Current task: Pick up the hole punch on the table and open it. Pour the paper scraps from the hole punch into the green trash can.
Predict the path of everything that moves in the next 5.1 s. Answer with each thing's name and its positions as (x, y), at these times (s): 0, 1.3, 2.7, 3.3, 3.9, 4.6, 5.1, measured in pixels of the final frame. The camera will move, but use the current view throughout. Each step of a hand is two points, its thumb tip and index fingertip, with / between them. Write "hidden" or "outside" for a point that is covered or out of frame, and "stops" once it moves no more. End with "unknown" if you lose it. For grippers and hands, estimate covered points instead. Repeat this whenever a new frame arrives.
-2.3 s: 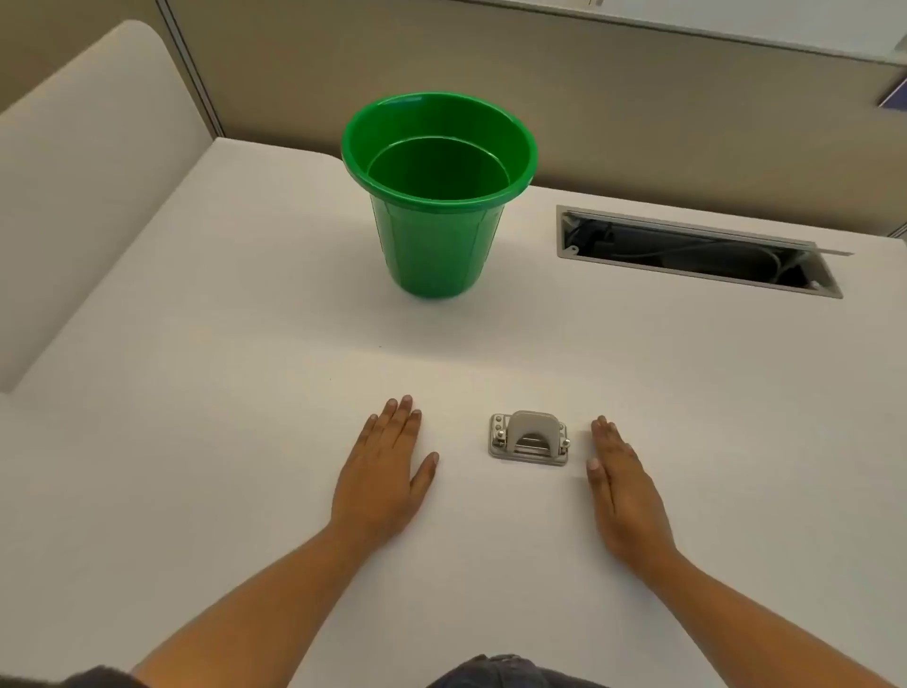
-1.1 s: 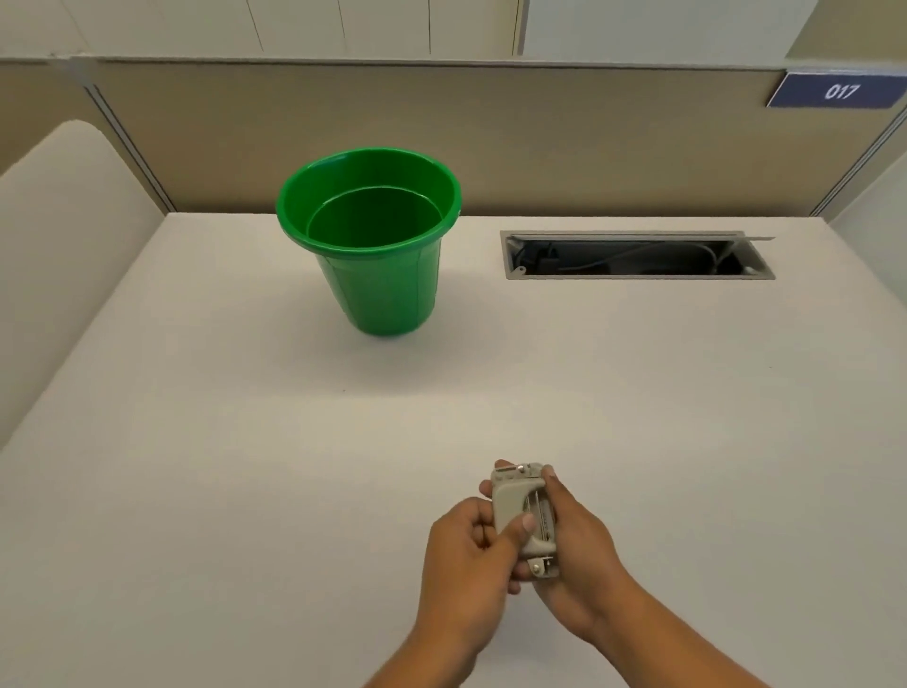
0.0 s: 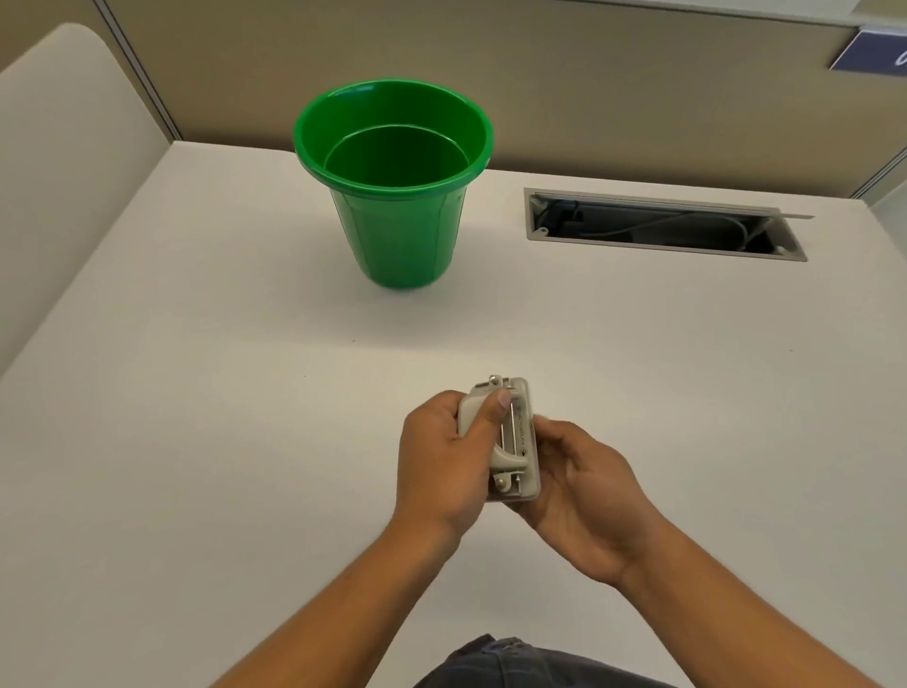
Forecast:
gray metal hole punch: (503, 440) (501, 449) (469, 443) (421, 437) (395, 401) (382, 329) (373, 326)
clear plastic hole punch tray: hidden hidden (526, 454) (520, 447) (513, 372) (444, 74) (403, 93)
white paper scraps: hidden hidden (524, 445) (524, 440) (517, 364) (445, 84) hidden
left hand: (505, 388)/(499, 428) (501, 400)/(501, 429) (433, 389)/(483, 396) (409, 424)/(440, 437) (379, 387)/(401, 384) (351, 296)/(381, 306) (343, 304)/(364, 302)
right hand: (524, 422)/(476, 411) (525, 396)/(462, 401) (533, 398)/(479, 397) (534, 393)/(475, 383) (529, 321)/(473, 312) (427, 22)/(427, 68) (389, 82)/(399, 98)

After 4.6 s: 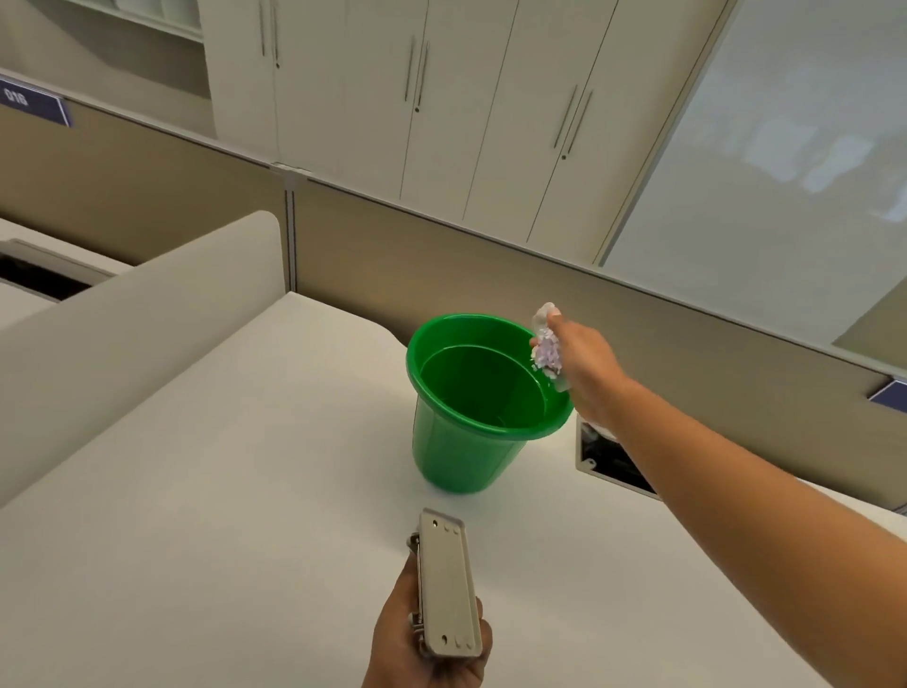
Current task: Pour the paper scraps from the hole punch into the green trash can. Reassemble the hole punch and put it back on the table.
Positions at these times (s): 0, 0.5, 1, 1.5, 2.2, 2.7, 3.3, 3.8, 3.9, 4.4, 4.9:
gray metal hole punch: (446, 584) (433, 570) (437, 567) (443, 573) outside outside outside outside outside outside outside
clear plastic hole punch tray: (548, 345) (508, 344) (515, 362) (548, 333) outside hidden hidden hidden hidden hidden hidden
left hand: (426, 536)/(460, 572) (409, 533)/(441, 557) (420, 533)/(448, 558) (424, 531)/(456, 560) (484, 656)/outside outside outside outside outside outside outside
right hand: (547, 312)/(532, 332) (502, 338)/(501, 342) (497, 364)/(506, 326) (547, 322)/(548, 317) outside/(537, 682) outside outside outside outside outside outside

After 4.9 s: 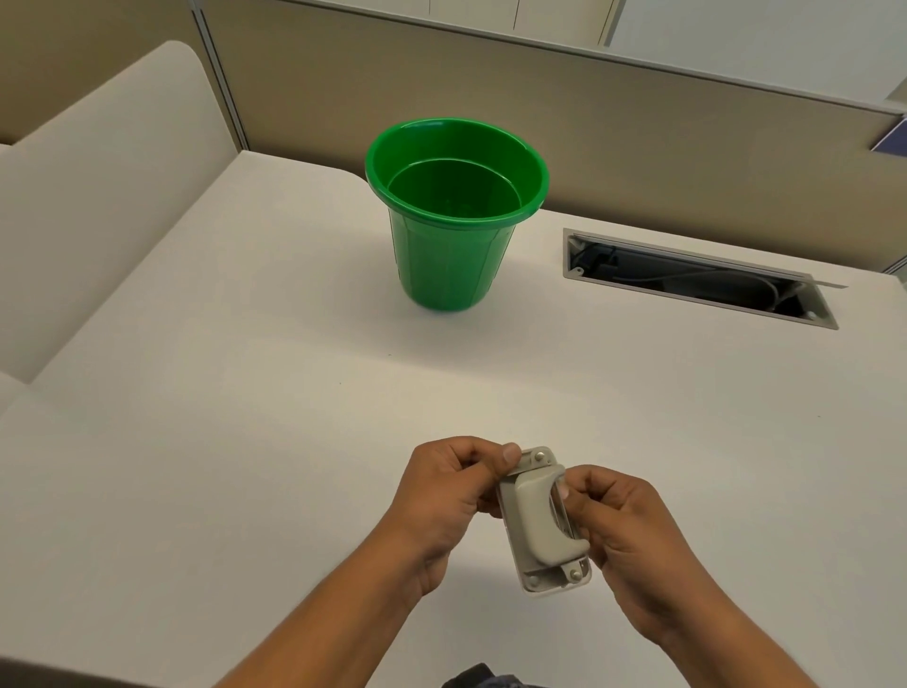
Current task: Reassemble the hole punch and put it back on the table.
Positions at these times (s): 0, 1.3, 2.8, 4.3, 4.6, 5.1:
gray metal hole punch: (543, 521) (540, 486) (501, 497) (523, 455) (521, 451) (520, 449)
left hand: (525, 450)/(527, 469) (487, 460)/(523, 453) (529, 461)/(494, 442) (512, 440)/(486, 469) (507, 439)/(483, 470) (505, 437)/(490, 452)
right hand: (555, 489)/(545, 508) (600, 474)/(563, 469) (519, 527)/(519, 512) (537, 458)/(554, 438) stops

